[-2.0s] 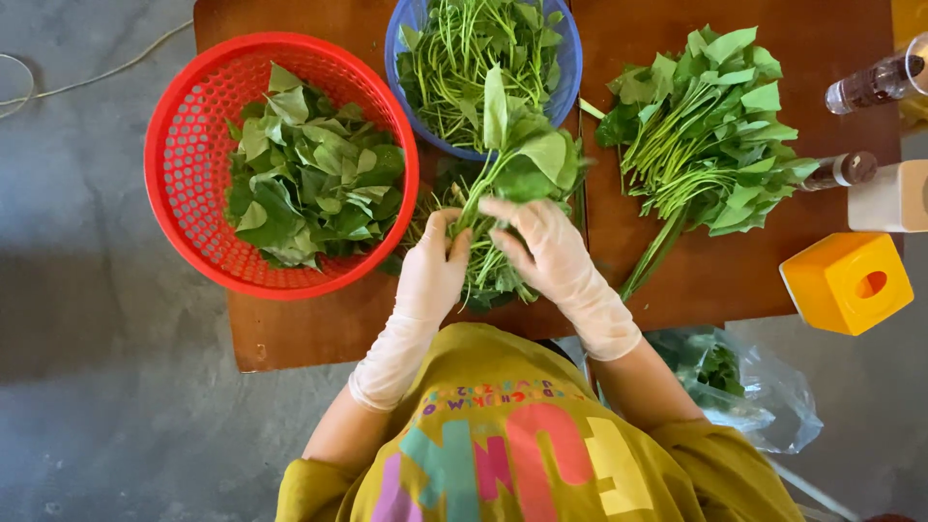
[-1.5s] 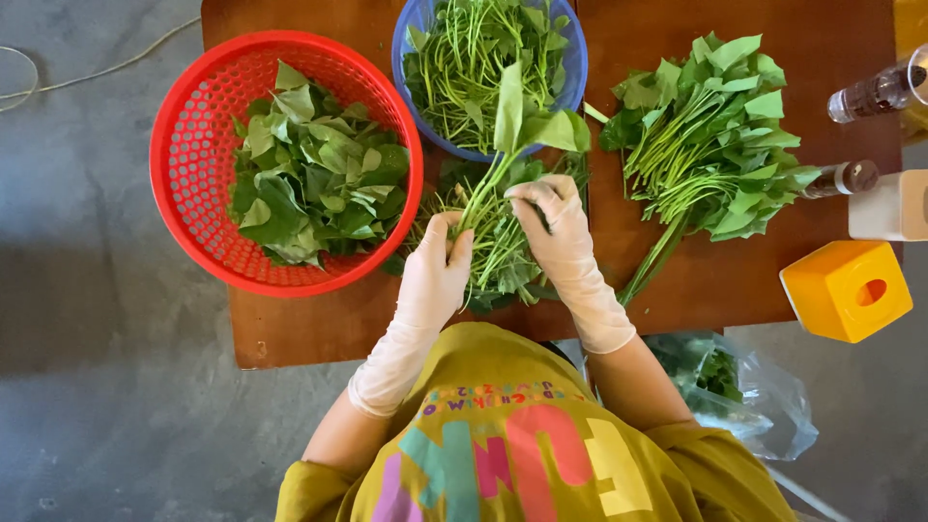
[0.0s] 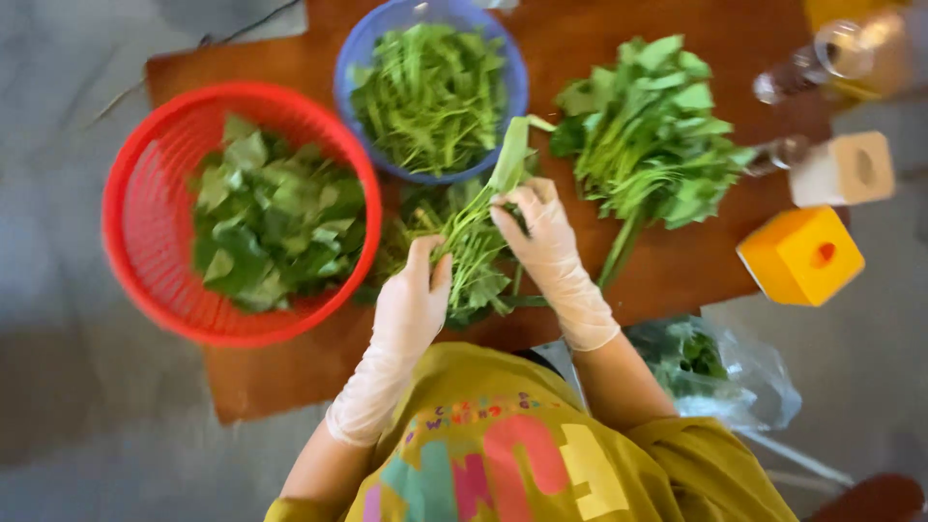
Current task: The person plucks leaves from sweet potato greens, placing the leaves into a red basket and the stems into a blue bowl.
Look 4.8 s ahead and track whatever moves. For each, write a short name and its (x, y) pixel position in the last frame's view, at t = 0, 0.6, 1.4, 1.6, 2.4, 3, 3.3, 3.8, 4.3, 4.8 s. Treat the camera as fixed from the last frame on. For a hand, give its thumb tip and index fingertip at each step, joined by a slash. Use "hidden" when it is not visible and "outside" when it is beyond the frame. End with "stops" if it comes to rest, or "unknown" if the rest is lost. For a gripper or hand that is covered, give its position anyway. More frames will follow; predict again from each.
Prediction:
bunch of sweet potato greens: (478, 206) (684, 276) (682, 289) (667, 297) (533, 252) (447, 232) (447, 245) (451, 236) (461, 237) (458, 240)
left hand: (451, 261)/(439, 243) (618, 303)/(623, 283) (617, 298)/(636, 276) (595, 297)/(627, 276) (485, 271)/(484, 252) (424, 271)/(418, 259) (433, 277)/(429, 265) (447, 253)/(451, 249) (455, 246)/(466, 251) (450, 249)/(461, 254)
right hand: (496, 211)/(500, 198) (693, 296)/(706, 288) (798, 355)/(814, 339) (684, 309)/(697, 288) (580, 223)/(573, 221) (478, 242)/(473, 228) (459, 254)/(442, 240) (470, 240)/(460, 229) stops

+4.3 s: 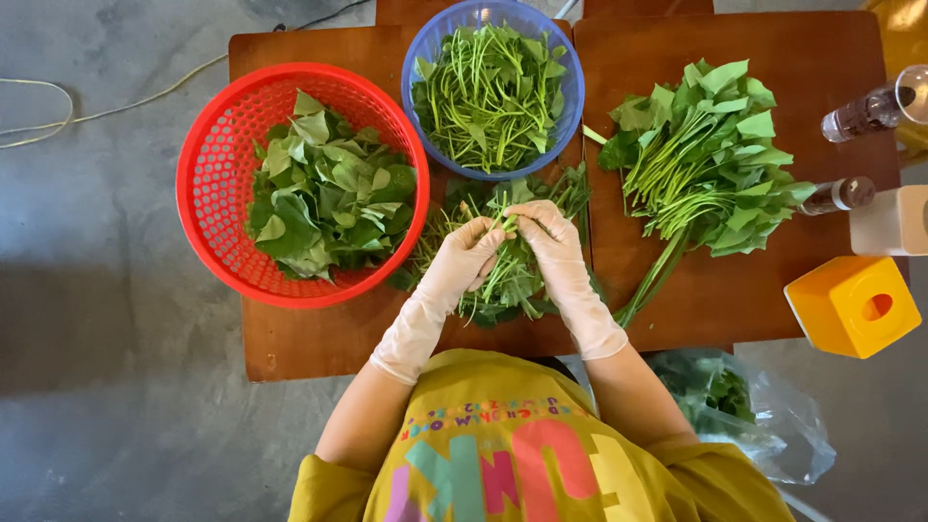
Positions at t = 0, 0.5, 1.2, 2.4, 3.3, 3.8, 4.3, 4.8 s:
bunch of sweet potato greens: hidden hidden hidden hidden (620, 130) (527, 144) (513, 183) (526, 185)
left hand: (498, 231)/(508, 239) (494, 233)/(503, 241) (486, 263)/(485, 246) (391, 189)/(361, 143) (400, 198)/(385, 186) (509, 227)/(510, 189) (491, 223)/(496, 205) (493, 223)/(502, 199)
right hand: (520, 224)/(510, 219) (517, 224)/(507, 220) (547, 129)/(546, 92) (614, 146)/(606, 140) (592, 175)/(586, 181) (523, 207)/(520, 212) (552, 180)/(554, 160) (591, 172)/(585, 166)

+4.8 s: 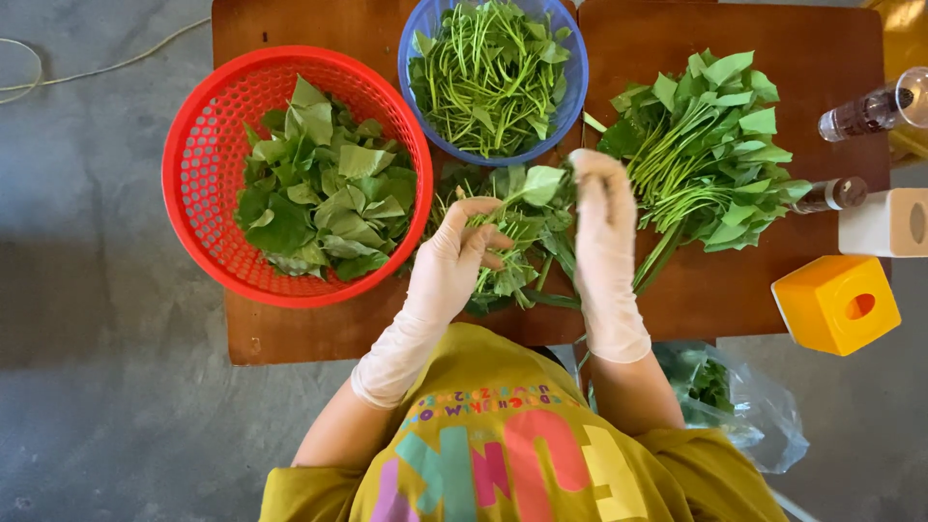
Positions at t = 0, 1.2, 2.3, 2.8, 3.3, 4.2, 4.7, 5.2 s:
bunch of sweet potato greens: (519, 194) (504, 188) (519, 203) (500, 195) (492, 207) hidden hidden hidden
left hand: (486, 233)/(494, 208) (473, 222)/(485, 214) (496, 223)/(503, 240) (477, 217)/(486, 236) (481, 223)/(491, 245) (470, 242)/(470, 247) (475, 242)/(472, 238) (452, 233)/(454, 228)
right hand: (586, 181)/(581, 174) (531, 201)/(531, 170) (554, 175)/(541, 177) (502, 234)/(495, 213) (498, 224)/(495, 215) (517, 108)/(519, 77) (403, 138)/(378, 117) (605, 145)/(602, 141)

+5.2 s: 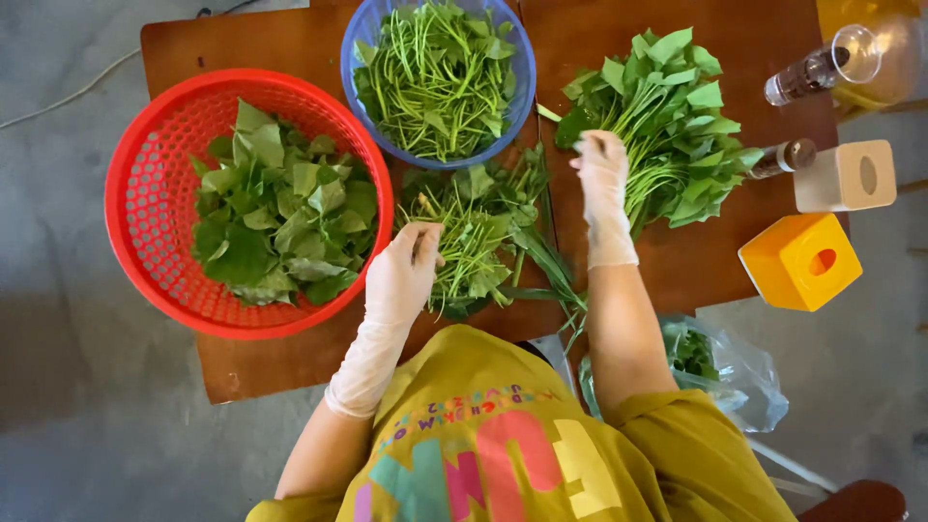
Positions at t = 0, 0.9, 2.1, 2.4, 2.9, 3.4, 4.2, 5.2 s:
bunch of sweet potato greens: hidden (634, 105) (446, 123) (458, 127) (450, 144) (480, 145) (490, 147) (461, 129)
leafy sweet potato sprig: hidden hidden (523, 152) (554, 169) hidden hidden hidden hidden
left hand: (435, 235)/(436, 230) (442, 239)/(443, 234) (447, 206)/(450, 202) (450, 220)/(454, 214) (453, 230)/(450, 217) (467, 232)/(464, 232) (471, 232)/(474, 242) (457, 229)/(452, 232)
right hand: (587, 138)/(583, 134) (601, 149)/(606, 149) (517, 207)/(510, 191) (503, 210)/(497, 209) (623, 169)/(651, 158) (494, 225)/(487, 211) (501, 218)/(501, 205) (504, 173)/(496, 151)

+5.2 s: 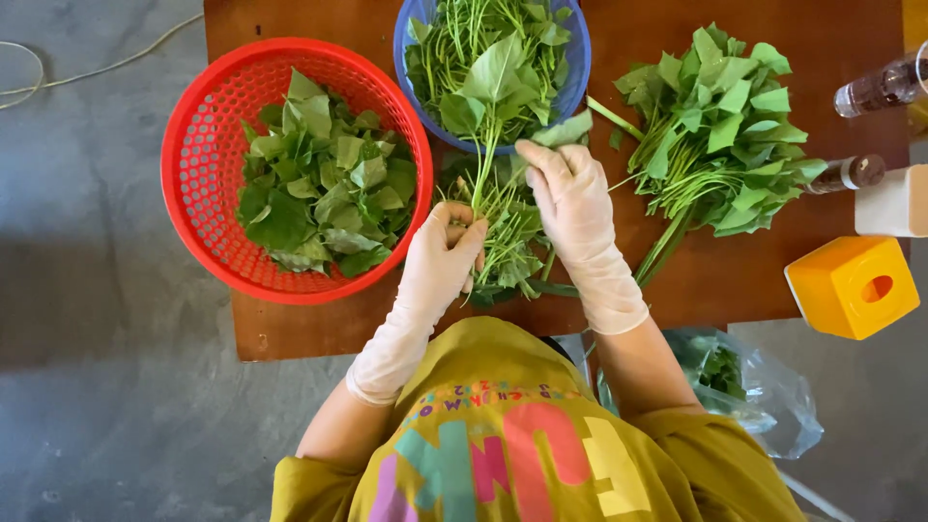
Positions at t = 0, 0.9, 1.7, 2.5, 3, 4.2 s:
bunch of sweet potato greens: (490, 128) (487, 142) (502, 156) (507, 174) (504, 171) (359, 170)
left hand: (482, 226)/(477, 229) (456, 224)/(443, 218) (457, 225)/(449, 222) (468, 237)/(455, 226) (469, 237)/(471, 241) (352, 229)/(360, 232)
right hand: (531, 172)/(523, 150) (532, 191)/(525, 179) (571, 149)/(572, 160) (535, 160)/(537, 155) (565, 171)/(559, 147) (385, 146)/(375, 112)

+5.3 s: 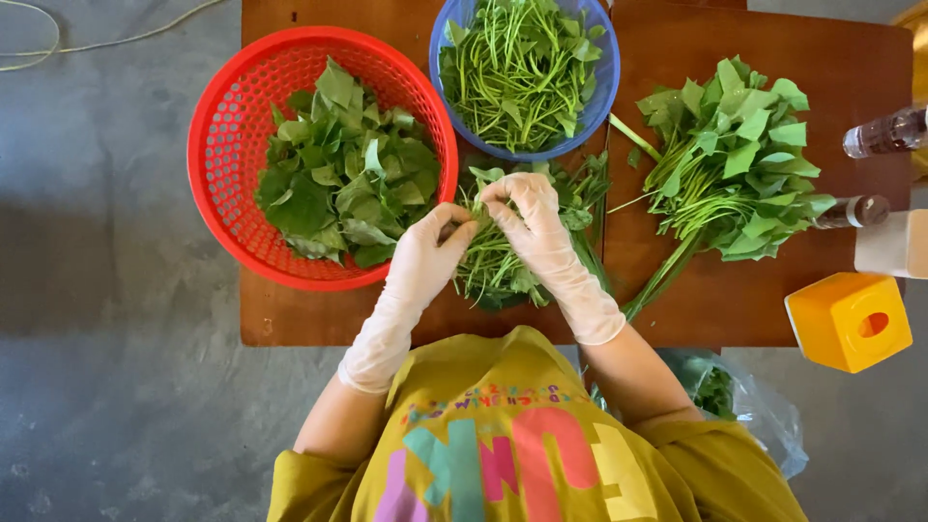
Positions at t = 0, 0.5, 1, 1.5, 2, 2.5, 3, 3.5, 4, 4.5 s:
bunch of sweet potato greens: (486, 196) (538, 138) hidden hidden hidden hidden hidden hidden hidden hidden
bunch of sweet potato greens: hidden hidden hidden (656, 148) (628, 142) (657, 148) (678, 141) (667, 143) (635, 172) (604, 170)
left hand: (473, 227)/(470, 221) (491, 229)/(487, 226) (489, 238)/(488, 225) (496, 244)/(491, 231) (504, 243)/(498, 228) (567, 221)/(567, 190) (514, 220)/(509, 210) (541, 258)/(543, 197) (537, 225)/(545, 177) (578, 228)/(582, 223)
right hand: (489, 210)/(489, 197) (563, 147)/(560, 143) (588, 173)/(584, 162) (593, 205)/(589, 191) (594, 190)/(591, 199) (611, 205)/(615, 202) (624, 207)/(624, 200) (616, 222)/(610, 212) (600, 244)/(594, 234) (569, 246)/(563, 234)

